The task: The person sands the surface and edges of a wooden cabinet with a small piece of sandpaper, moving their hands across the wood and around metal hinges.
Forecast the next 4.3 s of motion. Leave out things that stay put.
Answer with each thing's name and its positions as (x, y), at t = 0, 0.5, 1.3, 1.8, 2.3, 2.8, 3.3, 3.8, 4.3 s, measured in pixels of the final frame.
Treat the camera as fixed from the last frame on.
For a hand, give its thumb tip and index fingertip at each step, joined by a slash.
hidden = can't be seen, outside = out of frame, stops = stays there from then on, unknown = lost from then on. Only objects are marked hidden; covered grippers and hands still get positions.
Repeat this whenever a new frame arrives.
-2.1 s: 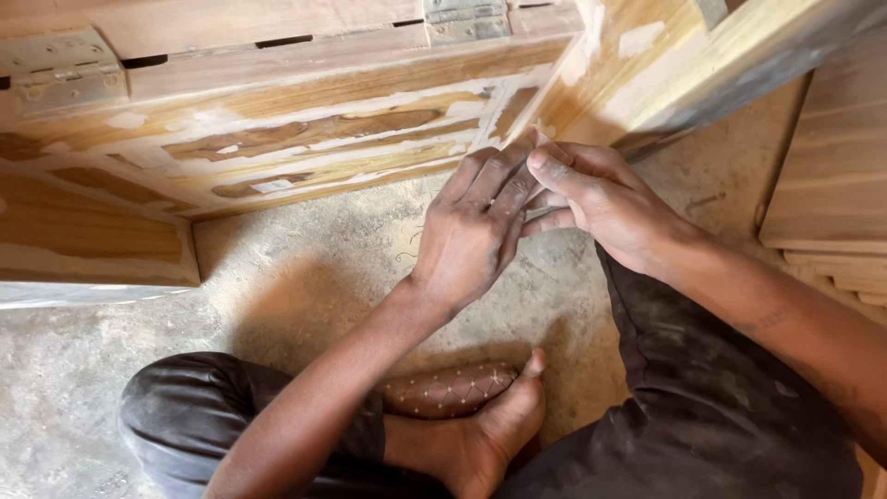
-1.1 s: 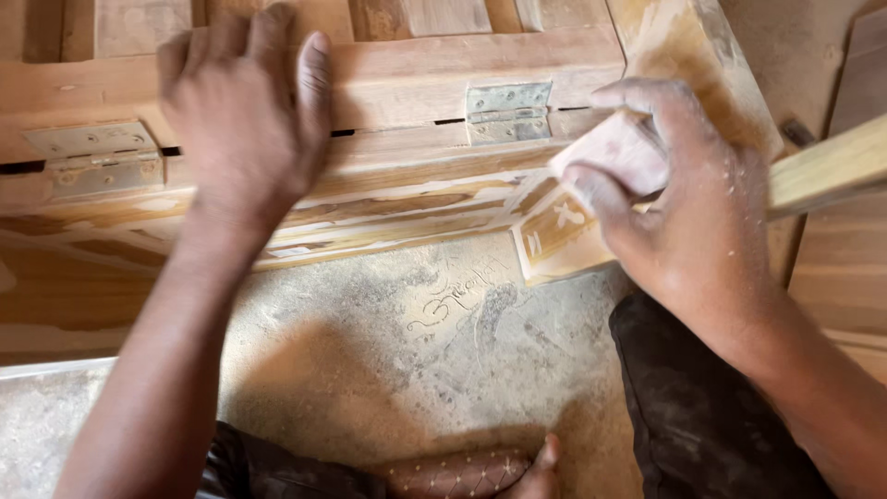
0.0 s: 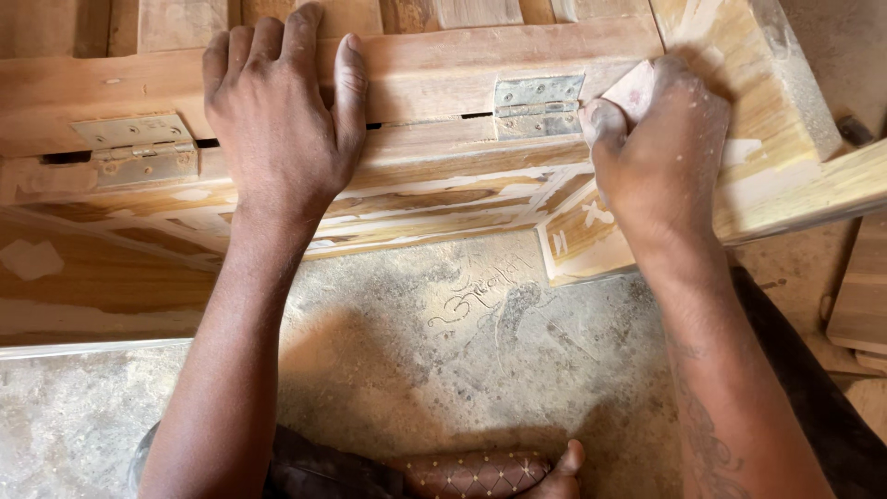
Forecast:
small folded pink sandpaper: (629, 93) (622, 100) (627, 107) (632, 99) (601, 115) (644, 111) (664, 94) (650, 101) (663, 82)
right hand: (617, 111)/(650, 72) (616, 110)/(642, 75) (611, 126)/(631, 105) (627, 124)/(644, 110) (606, 126)/(605, 110) (634, 131)/(667, 83) (643, 111)/(685, 70) (674, 82)/(708, 26) (645, 109)/(690, 118)

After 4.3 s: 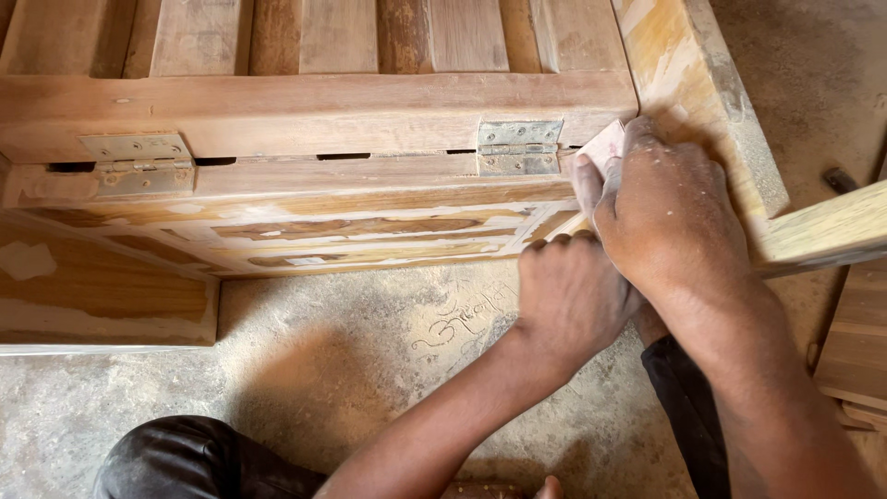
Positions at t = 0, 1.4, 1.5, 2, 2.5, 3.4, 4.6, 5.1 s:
small folded pink sandpaper: (601, 147) (602, 166) (610, 157) (604, 146) (595, 147) (585, 157) (593, 176) (624, 164)
left hand: (632, 279)/(589, 289) (601, 274)/(557, 190) (608, 274)/(569, 199) (591, 265)/(569, 217) (586, 269)/(579, 225) (560, 265)/(563, 196) (570, 281)/(568, 186) (615, 289)/(594, 235)
right hand: (584, 170)/(627, 179) (599, 196)/(579, 172) (606, 194)/(585, 181) (614, 180)/(592, 167) (612, 181)/(591, 172) (611, 190)/(587, 177) (613, 211)/(592, 193) (619, 201)/(603, 207)

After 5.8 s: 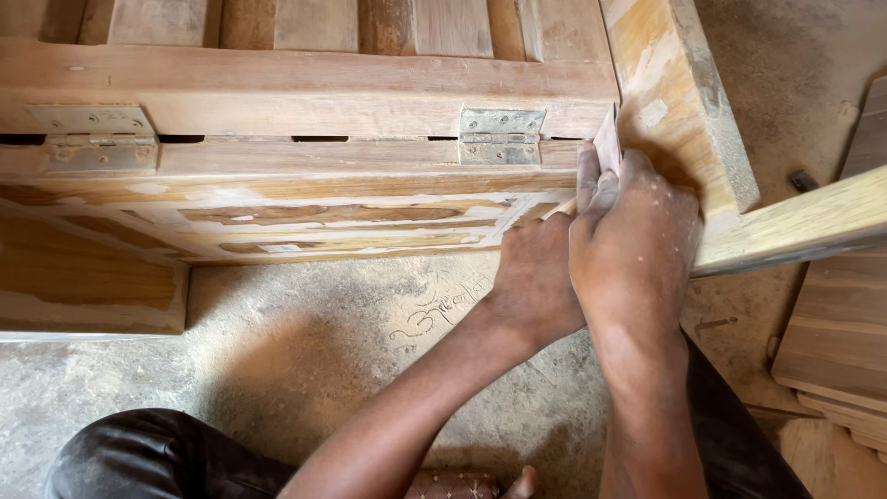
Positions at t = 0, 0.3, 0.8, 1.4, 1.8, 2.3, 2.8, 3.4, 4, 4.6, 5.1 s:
small folded pink sandpaper: (607, 141) (586, 140) (591, 134) (584, 130) (579, 136) (598, 140) (577, 140) (594, 138) (592, 142) (581, 134) (598, 143)
left hand: (598, 272)/(574, 213) (588, 261)/(573, 200) (590, 253)/(572, 204) (586, 252)/(568, 197) (581, 245)/(564, 183) (576, 259)/(566, 222) (565, 261)/(556, 184) (571, 262)/(570, 218) (568, 262)/(562, 230) (548, 248)/(551, 175) (574, 194)/(556, 142)
right hand: (592, 175)/(586, 179) (595, 169)/(583, 168) (593, 163)/(580, 171) (592, 164)/(574, 166) (592, 167)/(571, 170) (594, 177)/(582, 171) (590, 177)/(577, 174) (600, 183)/(592, 163) (598, 183)/(596, 158) (583, 195)/(583, 168) (630, 230)/(644, 196)

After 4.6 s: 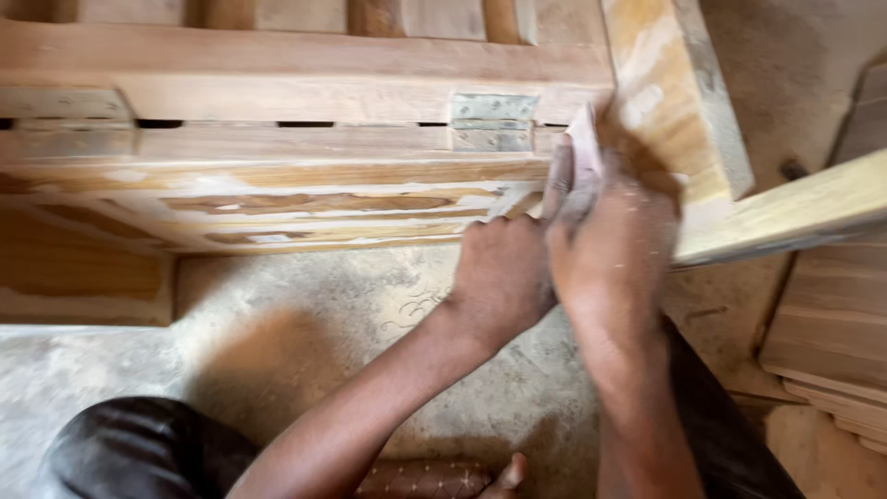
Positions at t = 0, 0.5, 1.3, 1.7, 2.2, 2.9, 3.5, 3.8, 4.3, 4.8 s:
small folded pink sandpaper: (583, 141) (600, 150) (623, 142) (583, 105) (597, 190) (610, 184) (578, 197) (594, 197) (601, 191) (617, 205)
left hand: (550, 255)/(553, 181) (576, 201)/(558, 149) (596, 173)/(595, 146) (579, 161)/(552, 164) (545, 181)/(568, 166) (546, 177)/(562, 166) (536, 170)/(557, 169) (534, 159)/(528, 161) (541, 155)/(541, 152) (576, 138)/(585, 122)
right hand: (585, 203)/(586, 175) (632, 237)/(646, 204) (817, 196)/(841, 170) (818, 193)/(846, 168) (814, 192)/(849, 168) (811, 190)/(857, 168) (808, 192)/(861, 169) (805, 191)/(862, 168) (802, 188)/(866, 165) (794, 189)/(865, 166)

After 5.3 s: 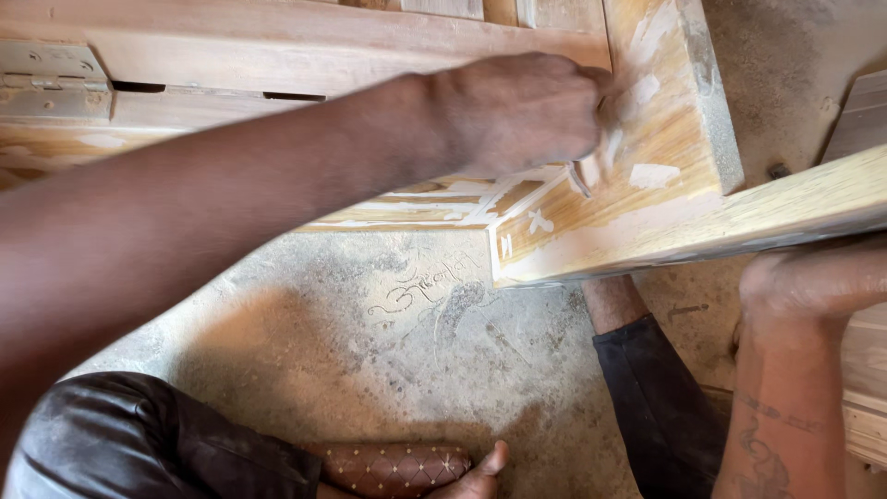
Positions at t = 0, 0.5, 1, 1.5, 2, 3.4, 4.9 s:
small folded pink sandpaper: (579, 176) (551, 189) (545, 289) (513, 374) (476, 381) (457, 393) (454, 381)
left hand: (545, 130)/(526, 118) (505, 156)/(508, 143) (470, 299)/(525, 294) (501, 223)/(534, 166) (557, 211)/(598, 141) (580, 190)/(602, 115) (556, 224)/(559, 189)
right hand: (778, 163)/(854, 142) (776, 164)/(858, 146) (608, 375)/(656, 316) (522, 366)/(506, 356) (481, 373)/(470, 366) (448, 387)/(448, 380) (458, 383)/(455, 364)

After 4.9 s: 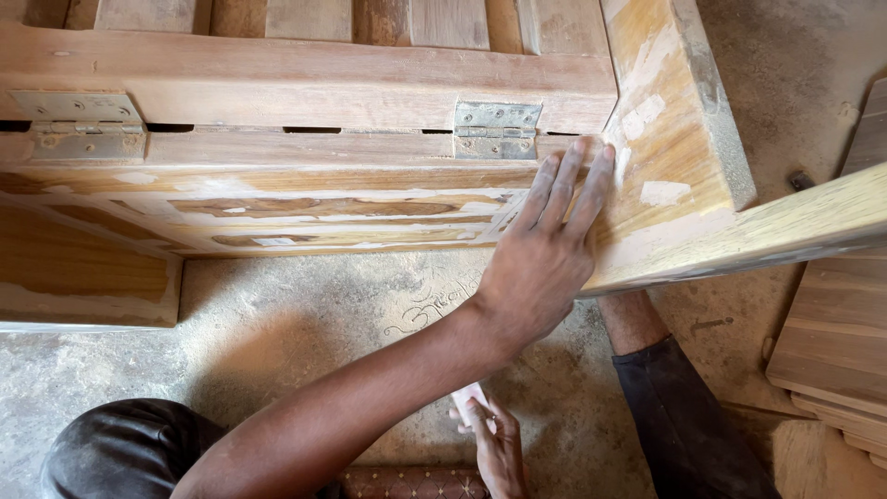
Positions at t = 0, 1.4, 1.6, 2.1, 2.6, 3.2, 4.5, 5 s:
small folded pink sandpaper: (468, 401) (562, 167) (583, 171) (586, 169) (583, 179) (536, 195) (527, 190) (553, 193)
left hand: (562, 245)/(564, 211) (83, 443)/(96, 427) (88, 447)/(103, 427) (90, 445)/(106, 427) (93, 443)/(109, 420) (97, 441)/(111, 424) (108, 436)/(119, 421) (115, 436)/(122, 415)
right hand: (473, 403)/(469, 384) (541, 202)/(552, 148) (545, 207)/(564, 153) (546, 200)/(570, 150) (540, 211)/(574, 168) (538, 231)/(535, 173) (522, 207)/(508, 169) (536, 200)/(533, 160)

